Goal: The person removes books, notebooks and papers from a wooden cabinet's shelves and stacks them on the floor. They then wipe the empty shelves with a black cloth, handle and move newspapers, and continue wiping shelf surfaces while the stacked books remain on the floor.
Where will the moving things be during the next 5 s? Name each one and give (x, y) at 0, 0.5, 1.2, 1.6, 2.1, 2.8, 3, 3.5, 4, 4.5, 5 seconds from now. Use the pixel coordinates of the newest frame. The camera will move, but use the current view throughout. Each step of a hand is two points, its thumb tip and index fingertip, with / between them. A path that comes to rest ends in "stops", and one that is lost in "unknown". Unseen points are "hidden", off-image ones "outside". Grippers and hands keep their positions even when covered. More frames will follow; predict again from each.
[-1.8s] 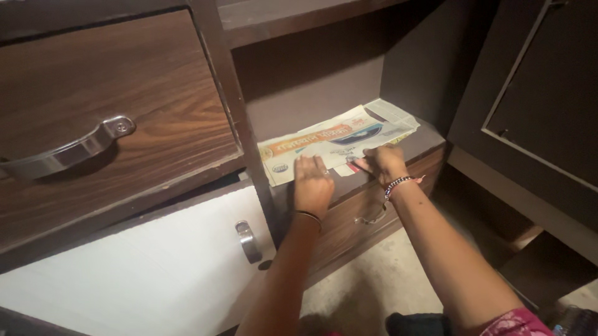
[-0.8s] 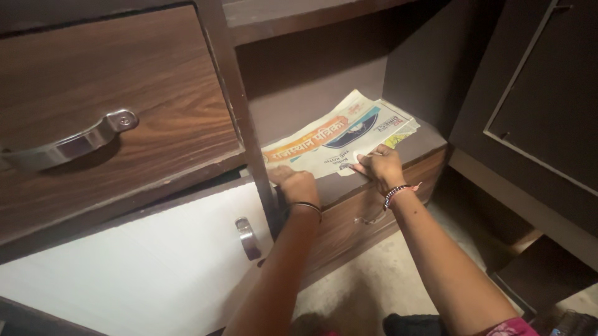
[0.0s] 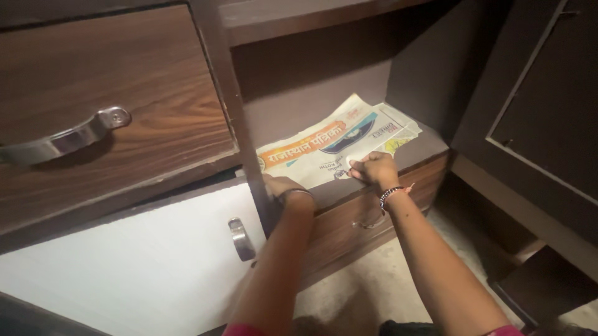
black cloth: (406, 329) (406, 329) (406, 329) (406, 329) (406, 329) outside outside (437, 290) (382, 167) (304, 164) (293, 168)
left hand: (291, 194)/(282, 198) (335, 178)/(297, 163) (314, 178)/(274, 173) (312, 180)/(278, 170) (342, 184)/(320, 163) (369, 233)/(359, 198) (392, 261)/(385, 222) (430, 263)/(410, 230) (335, 188)/(302, 172) (333, 204)/(302, 182) (336, 209)/(311, 189)
right hand: (351, 161)/(359, 164) (359, 153)/(371, 142) (347, 174)/(349, 157) (348, 174)/(352, 156) (391, 200)/(405, 178) outside/(418, 318) outside (446, 284)/(450, 254) (401, 169)/(410, 144) (314, 158)/(315, 156) (295, 186)/(275, 170)

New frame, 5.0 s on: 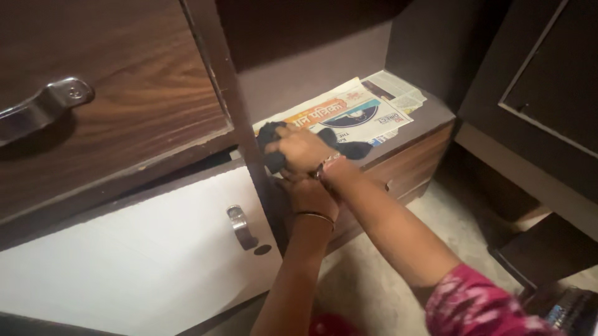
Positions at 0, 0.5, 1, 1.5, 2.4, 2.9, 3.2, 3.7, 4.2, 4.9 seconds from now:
black cloth: (290, 145) (358, 112) (344, 98) (375, 91) (368, 122) (405, 96) (422, 115) (385, 146) (467, 262) (485, 326)
left hand: (336, 186)/(308, 166) (327, 142)/(306, 132) (357, 147)/(339, 127) (367, 143)/(350, 127) (362, 148)/(345, 131) (364, 143)/(347, 126) (365, 143)/(348, 125) (358, 151)/(348, 122) (375, 132)/(358, 100) (460, 229)/(472, 229)
right hand: (292, 163)/(269, 147) (358, 128)/(365, 102) (348, 117)/(347, 101) (379, 97)/(381, 89) (367, 129)/(371, 126) (409, 104)/(410, 106) (424, 120)/(426, 124) (398, 181)/(394, 138) (478, 227)/(482, 213) (490, 311)/(500, 291)

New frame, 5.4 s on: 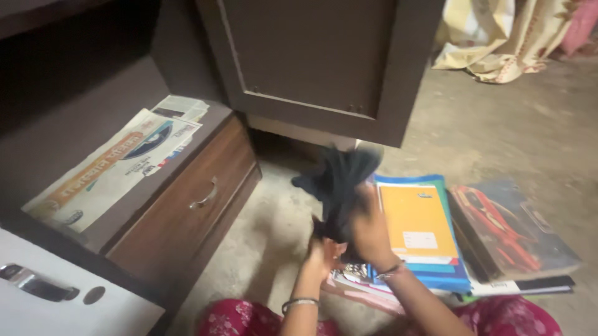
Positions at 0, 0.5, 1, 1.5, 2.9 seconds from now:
black cloth: (338, 191) (392, 244) (420, 269) (443, 280) (499, 306)
stack of notebooks with yellow cover on top: (413, 222) (413, 222) (413, 222) (413, 222) (390, 221)
left hand: (323, 217)/(339, 217) (369, 206)/(378, 198) (409, 225)/(413, 220) (418, 240)/(414, 234) (419, 294)/(428, 264)
right hand: (355, 211)/(359, 187) (402, 231)/(401, 212) (427, 252)/(432, 229) (448, 276)/(460, 244) (522, 301)/(511, 287)

